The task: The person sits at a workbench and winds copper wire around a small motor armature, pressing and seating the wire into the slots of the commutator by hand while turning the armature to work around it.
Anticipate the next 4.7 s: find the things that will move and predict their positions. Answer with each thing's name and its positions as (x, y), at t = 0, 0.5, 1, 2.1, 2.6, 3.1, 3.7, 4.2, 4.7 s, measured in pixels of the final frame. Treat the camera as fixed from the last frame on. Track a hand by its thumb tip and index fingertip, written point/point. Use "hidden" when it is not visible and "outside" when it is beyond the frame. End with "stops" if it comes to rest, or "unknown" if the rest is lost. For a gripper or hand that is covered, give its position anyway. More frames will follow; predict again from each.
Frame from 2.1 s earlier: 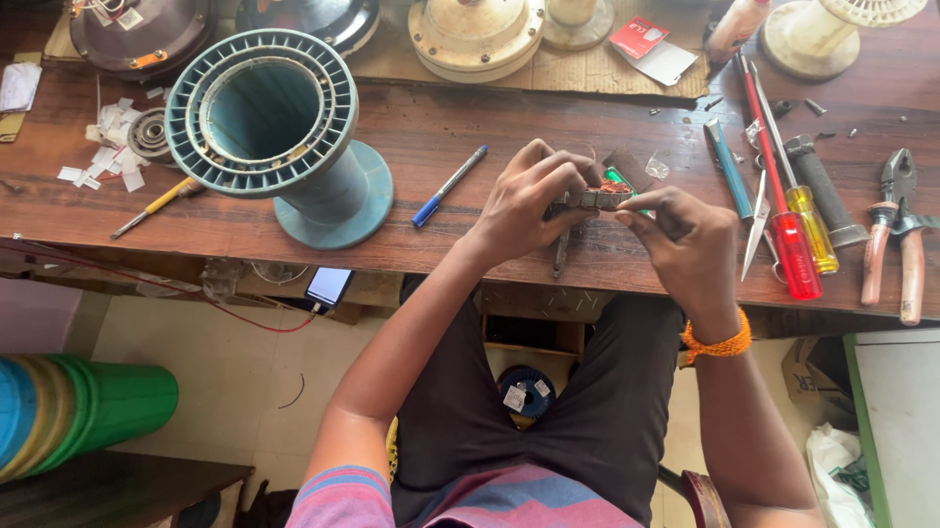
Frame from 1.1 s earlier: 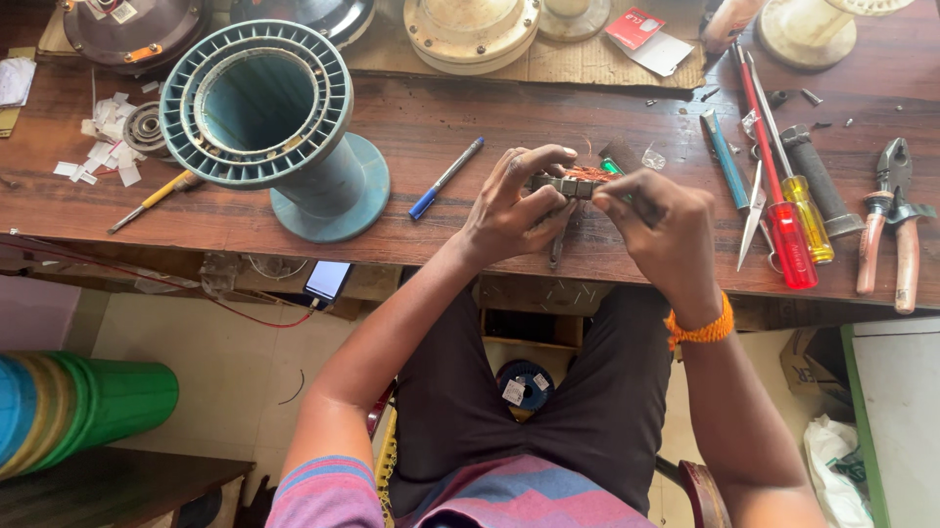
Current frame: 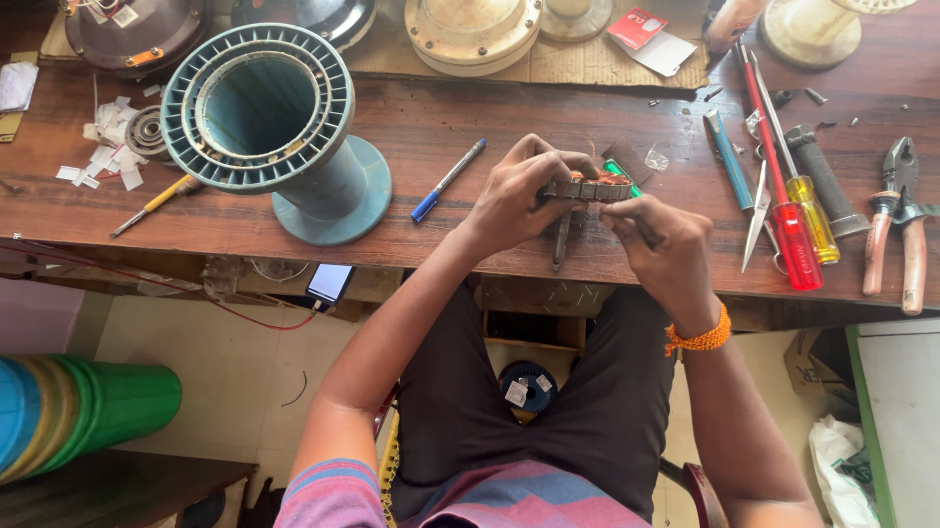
left hand: (583, 209)/(564, 185) (573, 217)/(579, 213) (578, 212)/(561, 202) (581, 208)/(563, 181) (568, 218)/(601, 215) (570, 214)/(583, 213) (578, 213)/(565, 210) (569, 203)/(551, 199) (580, 206)/(558, 187)
right hand: (606, 214)/(607, 205) (602, 233)/(604, 224) (582, 173)/(585, 166) (617, 211)/(621, 205) (590, 230)/(587, 219) (614, 227)/(617, 219) (603, 235)/(607, 225) (579, 155)/(582, 155) (640, 169)/(645, 160)

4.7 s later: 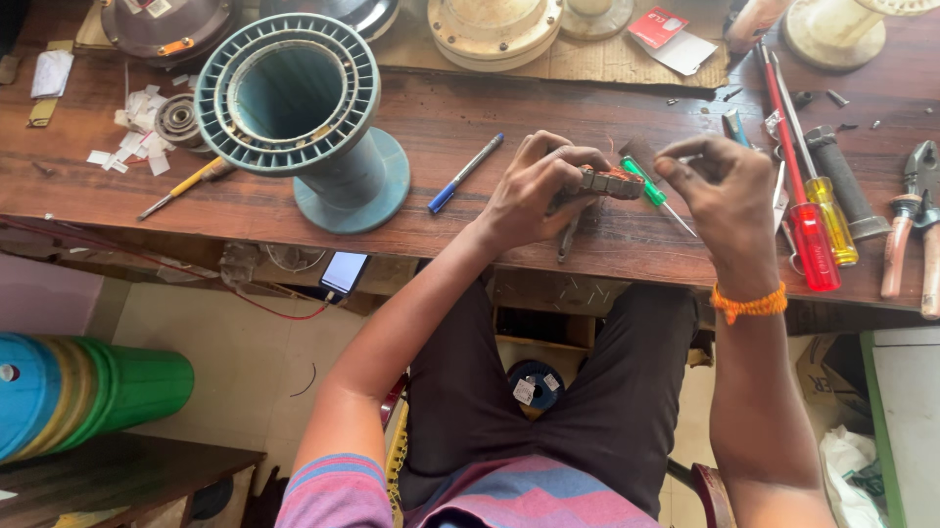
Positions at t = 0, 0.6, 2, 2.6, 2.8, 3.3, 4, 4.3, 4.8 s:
left hand: (596, 201)/(576, 181) (589, 210)/(602, 197) (600, 202)/(579, 185) (591, 200)/(598, 187) (593, 216)/(598, 208) (583, 199)/(568, 191) (593, 201)/(580, 182) (588, 200)/(564, 178) (586, 222)/(597, 212)
right hand: (658, 165)/(664, 156) (602, 231)/(600, 217) (647, 193)/(646, 182) (599, 224)/(597, 216) (599, 236)/(600, 232) (606, 163)/(612, 159) (643, 181)/(648, 176) (618, 210)/(620, 203) (595, 233)/(602, 226)

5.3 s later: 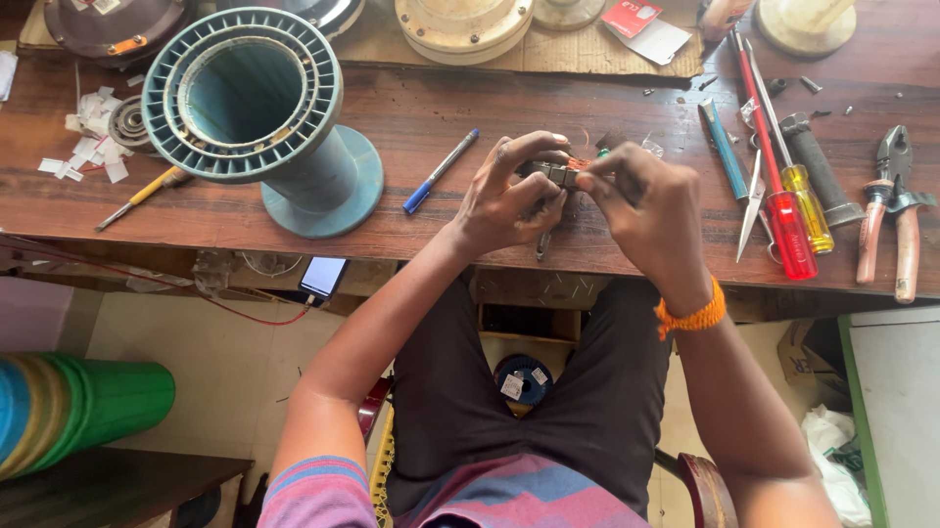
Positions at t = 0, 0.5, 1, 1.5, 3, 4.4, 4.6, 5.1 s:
left hand: (561, 195)/(547, 193) (576, 203)/(553, 183) (574, 195)/(550, 180) (572, 215)/(571, 206) (573, 206)/(583, 194) (566, 197)/(548, 185) (545, 206)/(543, 183) (572, 212)/(576, 204)
right hand: (585, 178)/(593, 174) (596, 151)/(599, 146) (589, 214)/(594, 202) (589, 234)/(589, 226) (581, 218)/(584, 211) (623, 178)/(629, 170) (602, 206)/(609, 200) (582, 222)/(592, 224)

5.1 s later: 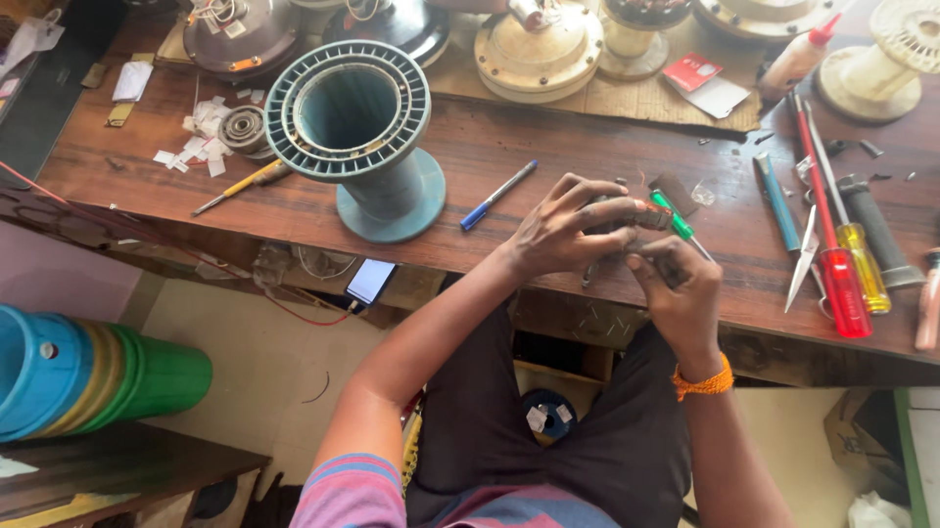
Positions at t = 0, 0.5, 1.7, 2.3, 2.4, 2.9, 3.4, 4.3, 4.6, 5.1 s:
left hand: (621, 245)/(626, 237) (612, 228)/(599, 224) (628, 232)/(612, 215) (622, 238)/(611, 235) (618, 231)/(600, 230) (632, 236)/(617, 202) (633, 238)/(634, 193) (622, 232)/(640, 204) (612, 233)/(638, 227) (621, 237)/(601, 230)
right hand: (629, 256)/(639, 259) (635, 210)/(642, 206) (647, 236)/(649, 227) (646, 254)/(653, 251) (658, 235)/(663, 235) (637, 210)/(644, 211) (647, 180)/(651, 177) (625, 258)/(633, 243) (621, 264)/(632, 256) (648, 249)/(652, 241)

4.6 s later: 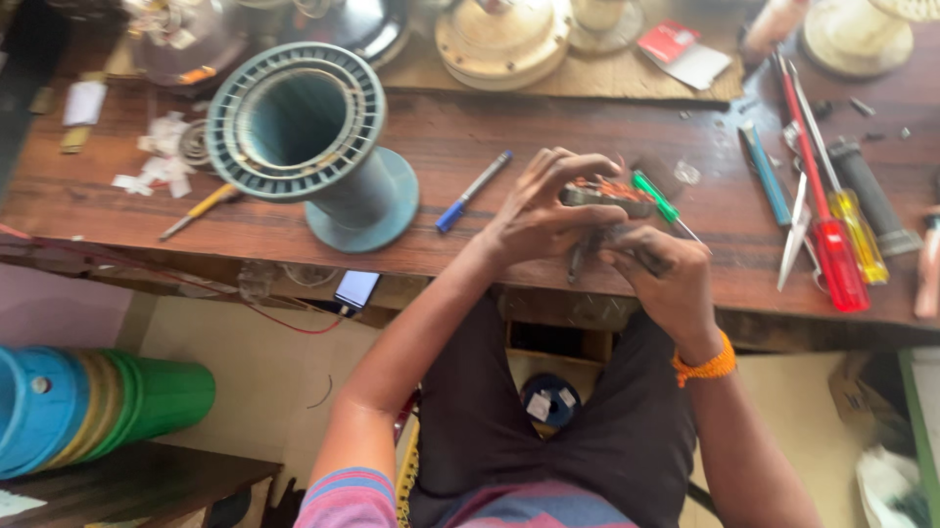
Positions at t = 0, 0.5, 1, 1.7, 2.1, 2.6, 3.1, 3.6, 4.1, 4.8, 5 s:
left hand: (593, 224)/(619, 216) (602, 227)/(581, 222) (599, 222)/(576, 221) (613, 219)/(593, 202) (606, 222)/(587, 200) (605, 227)/(617, 226) (590, 221)/(572, 215) (603, 221)/(597, 210) (601, 222)/(598, 192) (598, 225)/(609, 220) (596, 233)/(611, 232)
right hand: (605, 255)/(616, 246) (631, 237)/(635, 229) (612, 180)/(617, 174) (651, 184)/(654, 174) (622, 236)/(629, 230) (615, 255)/(617, 248) (618, 185)/(621, 178) (620, 170)/(618, 167) (631, 227)/(635, 220) (617, 252)/(617, 244) (606, 253)/(611, 246)

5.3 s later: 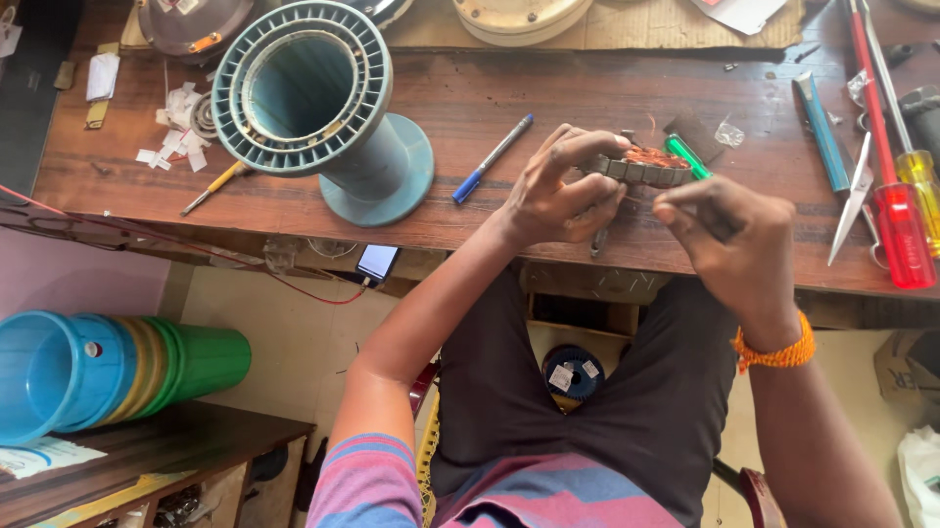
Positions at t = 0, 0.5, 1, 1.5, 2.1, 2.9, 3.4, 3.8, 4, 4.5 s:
left hand: (619, 194)/(604, 189) (617, 186)/(599, 185) (633, 192)/(613, 169) (624, 196)/(640, 195) (618, 189)/(601, 185) (636, 200)/(613, 171) (638, 198)/(639, 174) (639, 195)/(649, 164) (624, 200)/(649, 203) (625, 186)/(604, 186)
right hand: (663, 207)/(671, 204) (646, 137)/(647, 131) (688, 190)/(689, 176) (633, 228)/(637, 221) (644, 142)/(645, 135) (681, 193)/(681, 180) (636, 221)/(638, 215) (651, 228)/(644, 218) (643, 233)/(633, 225) (655, 160)/(662, 154)

